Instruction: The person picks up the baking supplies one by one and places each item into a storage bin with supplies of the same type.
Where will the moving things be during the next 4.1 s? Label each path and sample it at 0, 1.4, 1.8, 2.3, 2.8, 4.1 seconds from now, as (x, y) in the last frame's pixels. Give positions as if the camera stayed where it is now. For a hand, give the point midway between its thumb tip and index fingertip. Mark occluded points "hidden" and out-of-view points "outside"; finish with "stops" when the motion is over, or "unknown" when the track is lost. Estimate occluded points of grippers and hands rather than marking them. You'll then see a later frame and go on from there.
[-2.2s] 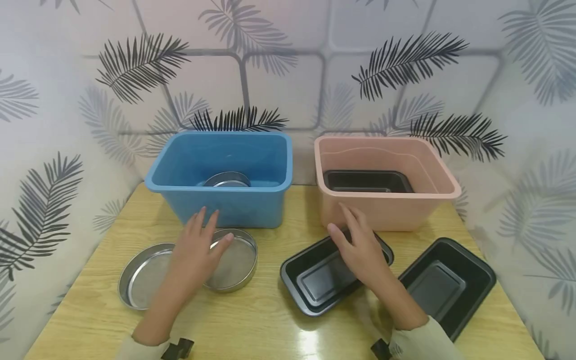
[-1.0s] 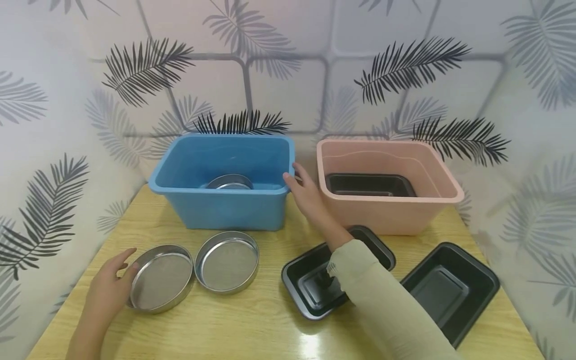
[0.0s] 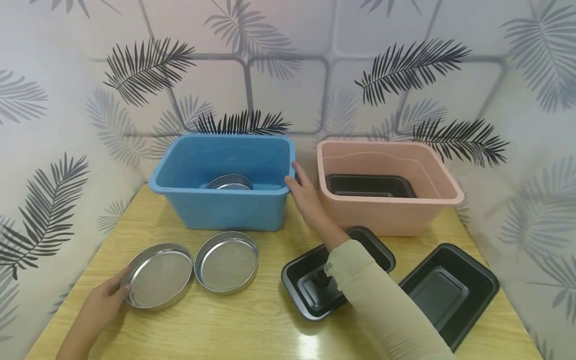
round metal sieve: (158, 276) (140, 252) (153, 220) (182, 177) (203, 160) (229, 179)
left hand: (144, 264) (125, 250) (134, 222) (164, 176) (187, 153) (228, 165)

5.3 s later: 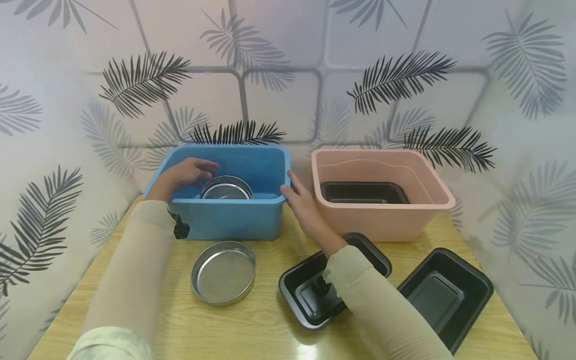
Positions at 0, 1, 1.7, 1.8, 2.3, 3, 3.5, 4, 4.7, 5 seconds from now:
round metal sieve: (223, 273) (223, 273) (223, 273) (223, 273) (223, 273) (227, 272) (223, 269) (221, 268) (207, 246) (203, 227)
left hand: (222, 173) (208, 190) (196, 245) (198, 248) (209, 256) (214, 258) (210, 252) (207, 249) (189, 229) (184, 213)

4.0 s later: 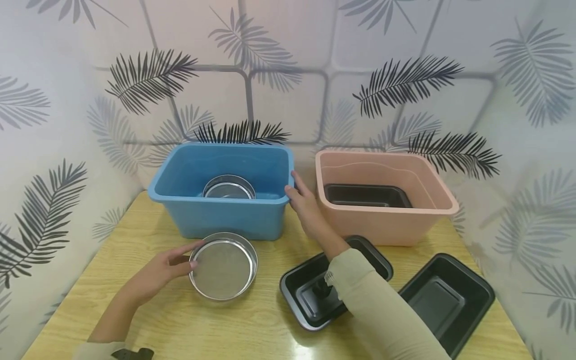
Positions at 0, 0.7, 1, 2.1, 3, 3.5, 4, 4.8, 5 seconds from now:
round metal sieve: (223, 267) (210, 245) (207, 226) (215, 169) (228, 185) (231, 187) stops
left hand: (209, 248) (192, 227) (188, 211) (200, 160) (221, 172) (226, 176) (224, 172) (225, 164) (233, 165)

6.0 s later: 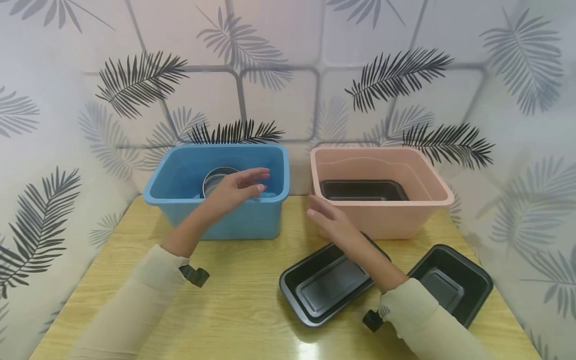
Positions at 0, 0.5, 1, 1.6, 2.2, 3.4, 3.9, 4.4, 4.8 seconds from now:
black loaf pan: (334, 280) (334, 280) (334, 280) (335, 278) (334, 278) (338, 281) (358, 274) (397, 259) (420, 231)
left hand: (270, 180) (306, 186) (317, 188) (320, 184) stops
right hand: (308, 201) (346, 217) (361, 226) (356, 232) (352, 234) (362, 234) (382, 226) (419, 211) (446, 192)

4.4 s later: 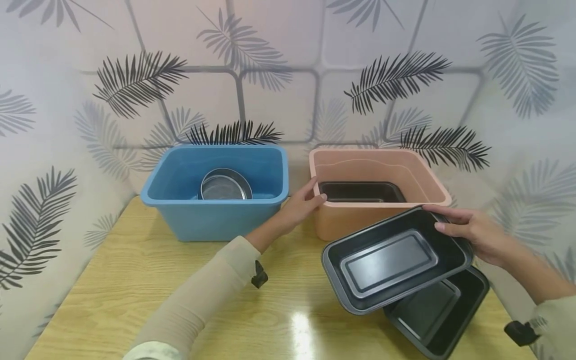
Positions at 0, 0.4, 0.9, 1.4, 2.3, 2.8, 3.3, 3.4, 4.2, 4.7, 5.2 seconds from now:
black loaf pan: (397, 260) (420, 232) (427, 190) (410, 173) (372, 184) (369, 186) (367, 188) (365, 189) (360, 195) stops
right hand: (417, 213) (444, 193) (452, 165) (436, 157) (394, 165) (390, 167) (388, 169) (389, 168) (387, 163) (404, 181) (438, 212)

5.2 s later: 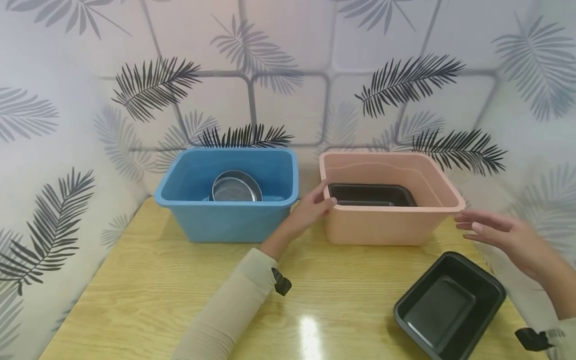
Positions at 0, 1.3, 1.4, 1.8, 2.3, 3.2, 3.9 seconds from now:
black loaf pan: (449, 307) (449, 307) (449, 307) (450, 306) (452, 307) (447, 274) (448, 246)
right hand: (451, 216) (444, 250) (445, 250) (445, 252) (449, 252) (465, 242) (477, 225)

